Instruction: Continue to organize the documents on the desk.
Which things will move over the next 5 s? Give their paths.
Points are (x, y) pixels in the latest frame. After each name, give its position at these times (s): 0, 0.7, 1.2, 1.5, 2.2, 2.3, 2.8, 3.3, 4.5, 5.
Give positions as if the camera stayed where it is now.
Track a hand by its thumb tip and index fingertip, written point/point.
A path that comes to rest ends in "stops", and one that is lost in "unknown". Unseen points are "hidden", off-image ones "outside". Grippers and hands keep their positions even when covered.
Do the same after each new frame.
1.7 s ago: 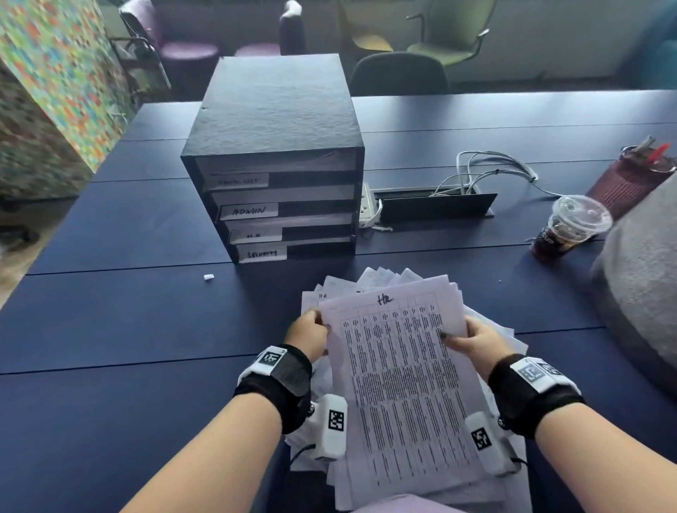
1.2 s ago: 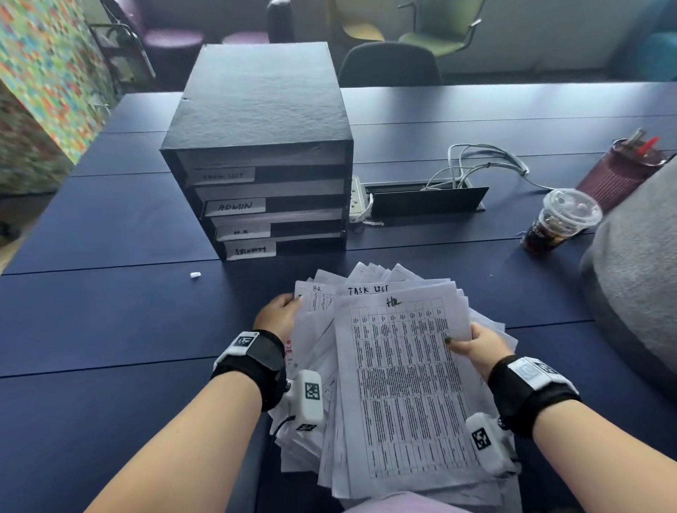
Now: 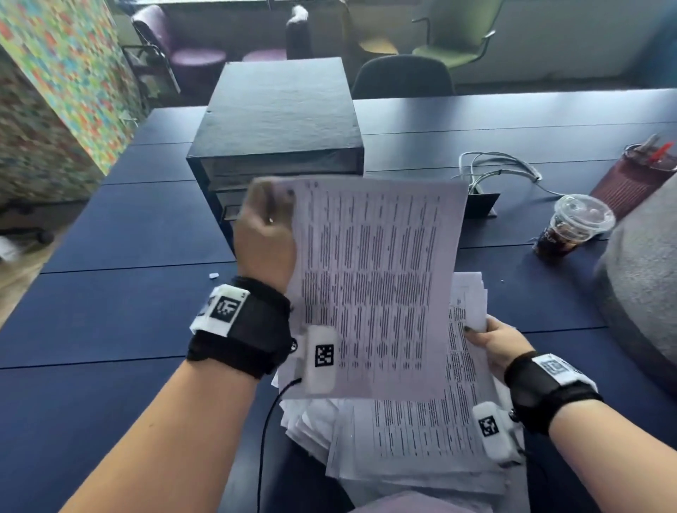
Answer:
stack of printed sheets marked HR: (434, 418) (413, 383) (427, 387) (426, 387) (432, 390) (436, 391) (447, 387) (481, 391) (417, 355) (378, 282)
single printed sheet with small HR heading: (370, 288) (409, 375) hidden hidden hidden hidden hidden hidden hidden hidden
printed sheet with cursive Admin heading: hidden hidden hidden hidden (327, 298) (318, 289) (293, 207) (307, 342) (367, 396) (367, 396)
sheet marked Security with red writing: hidden hidden hidden hidden hidden hidden (391, 201) (375, 330) hidden (454, 397)
left hand: (287, 190)/(291, 202) (338, 305)/(338, 300) (315, 309)/(312, 306) (331, 301)/(323, 308) (292, 263)/(292, 276) (278, 245)/(280, 255) (208, 171)/(213, 186) (241, 298)/(246, 303) (334, 283)/(323, 255) (302, 266)/(306, 251)
right hand: (461, 331)/(458, 321) (444, 336)/(444, 324) (458, 345)/(459, 332) (455, 348)/(457, 335) (457, 347)/(460, 334) (459, 346)/(461, 332) (469, 340)/(474, 331) (516, 349)/(518, 333) (427, 302)/(433, 289) (440, 250)/(440, 242)

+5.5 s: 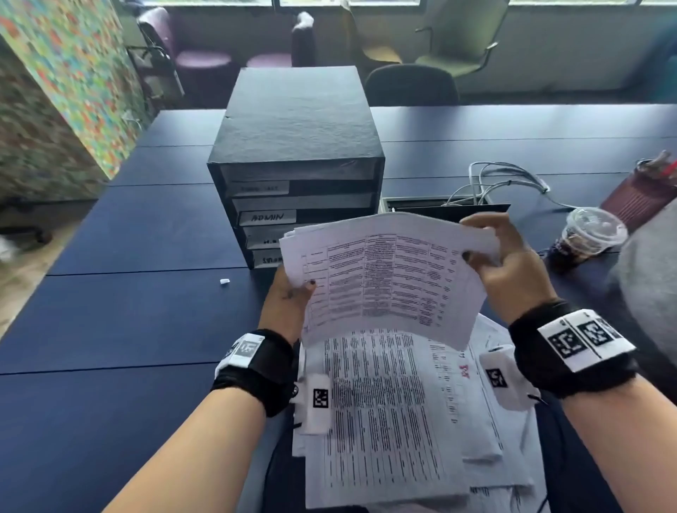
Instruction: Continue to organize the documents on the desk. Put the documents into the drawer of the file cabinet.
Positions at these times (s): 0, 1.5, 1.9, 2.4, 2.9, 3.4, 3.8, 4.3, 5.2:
stack of printed sheets marked HR: (386, 280) (335, 304) (317, 259) (311, 240) hidden hidden hidden hidden hidden
printed sheet with cursive Admin heading: (379, 402) (379, 402) (379, 402) (379, 402) (379, 402) (379, 402) (379, 402) (401, 412) (471, 402)
left hand: (311, 283)/(312, 261) (270, 294)/(270, 287) (273, 293)/(281, 293) (268, 241)/(269, 245) (277, 238)/(285, 234) (298, 297)/(306, 288) (322, 330)/(324, 321) (363, 377)/(327, 324) (375, 367)/(353, 344)
right hand: (466, 259)/(464, 228) (394, 304)/(388, 299) (364, 257)/(360, 257) (363, 253)/(357, 250) (344, 239)/(351, 226) (395, 275)/(376, 280) (443, 329)/(438, 315) (446, 368)/(441, 358) (523, 356)/(506, 351)

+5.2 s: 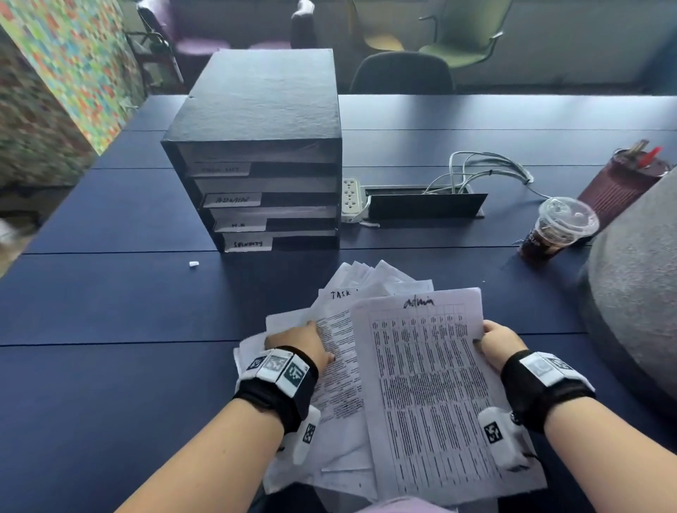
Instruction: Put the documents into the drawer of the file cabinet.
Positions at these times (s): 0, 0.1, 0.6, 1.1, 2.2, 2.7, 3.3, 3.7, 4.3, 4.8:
printed sheet with cursive Admin heading: (436, 391) (434, 394) (428, 400) (429, 370) (417, 393) (408, 388) (407, 393) (402, 395) (405, 396) (409, 392)
left hand: (333, 351)/(314, 328) (332, 348)/(307, 326) (295, 324)/(283, 328) (333, 352)/(326, 327) (337, 332)/(340, 313) (327, 317)/(333, 318) (314, 354)/(337, 346) (312, 331)/(305, 296) (340, 315)/(342, 319) (339, 322)/(340, 316)
right hand: (483, 345)/(466, 340) (478, 352)/(460, 340) (471, 353)/(451, 342) (477, 342)/(474, 333) (459, 357)/(447, 346) (454, 354)/(443, 343) (426, 336)/(429, 320) (426, 337)/(428, 329) (431, 335)/(431, 326) (435, 336)/(431, 325)

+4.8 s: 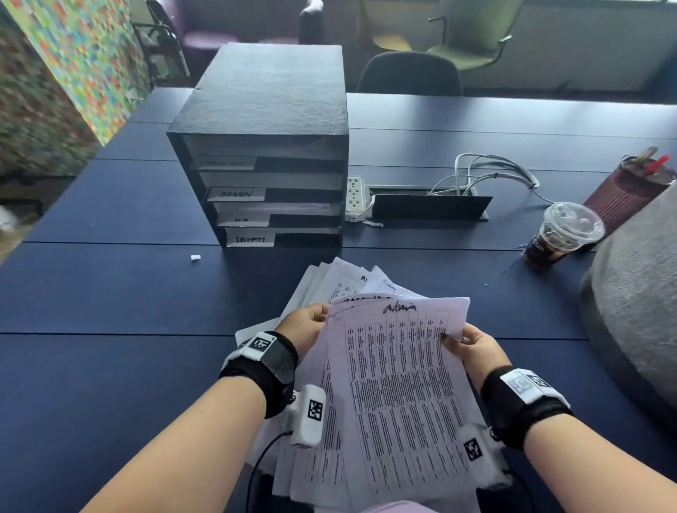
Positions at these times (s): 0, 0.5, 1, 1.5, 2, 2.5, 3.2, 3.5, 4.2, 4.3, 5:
printed sheet with cursive Admin heading: (407, 393) (407, 392) (409, 394) (407, 396) (409, 396) (407, 395) (444, 384) (401, 353) (391, 362) (389, 366) (376, 396)
printed sheets with small Admin heading: hidden hidden hidden hidden (343, 319) (312, 256) (266, 218) (310, 269) hidden hidden hidden
left hand: (339, 321)/(341, 315) (309, 323)/(321, 320) (334, 302)/(326, 332) (341, 319)/(323, 286) (330, 329)/(337, 329) (271, 230)/(271, 229) (196, 223)/(195, 222) (266, 258)/(269, 248) (337, 318)/(339, 319) (336, 325)/(343, 322) (304, 325)/(325, 308)
right hand: (436, 338)/(433, 326) (437, 334)/(437, 332) (437, 337)/(438, 331) (439, 340)/(441, 333) (440, 341)/(441, 336) (444, 332)/(439, 332) (473, 304)/(470, 304) (449, 283)/(442, 294) (433, 317)/(440, 309) (432, 312)/(444, 306) (412, 328)/(404, 325)

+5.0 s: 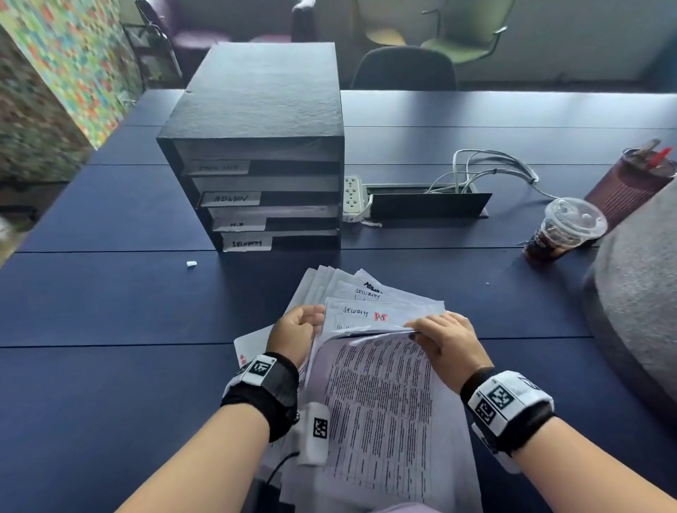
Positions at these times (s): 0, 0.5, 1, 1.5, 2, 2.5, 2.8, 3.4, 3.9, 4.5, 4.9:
left hand: (304, 331)/(325, 313) (346, 332)/(342, 325) (315, 318)/(327, 301) (325, 326)/(327, 299) (357, 328)/(356, 317) (325, 320)/(325, 313) (335, 322)/(331, 304) (344, 326)/(343, 295) (349, 307)/(361, 328) (353, 323)/(329, 303) (356, 318)/(345, 300)
right hand: (413, 332)/(406, 329) (410, 338)/(400, 336) (410, 335)/(396, 335) (410, 335)/(396, 336) (407, 332)/(396, 334) (405, 336)/(394, 337) (405, 332)/(394, 332) (406, 330)/(394, 326) (401, 333)/(400, 334) (410, 334)/(404, 334) (412, 333)/(406, 332)

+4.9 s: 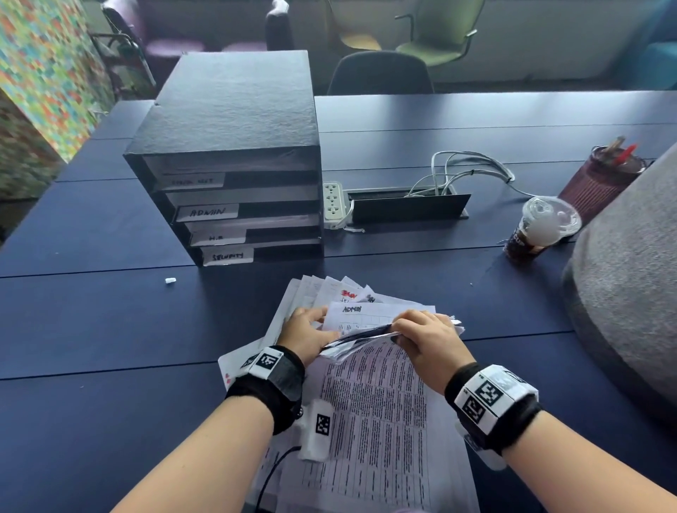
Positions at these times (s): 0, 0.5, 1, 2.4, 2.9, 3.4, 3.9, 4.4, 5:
printed sheet with cursive Admin heading: (372, 410) (376, 405) (380, 403) (387, 399) (377, 402) (376, 397) (393, 439) hidden hidden
pair of printed sheets marked ADMIN in capitals: (362, 315) (359, 311) (321, 276) (298, 318) (290, 344) (258, 267) (315, 304) (358, 384) (369, 387)
left hand: (342, 328)/(331, 309) (334, 322)/(346, 317) (257, 234)/(261, 237) (239, 278)/(248, 268) (244, 299)/(254, 292) (171, 221)/(172, 211) (228, 229)/(235, 219) (302, 304)/(309, 303) (317, 290)/(316, 288)
right hand: (399, 340)/(392, 339) (400, 327)/(395, 328) (396, 324)/(392, 324) (428, 327)/(427, 307) (430, 307)/(436, 284) (428, 325)/(426, 321) (428, 337)/(427, 324) (426, 310)/(420, 301) (415, 329)/(411, 302)

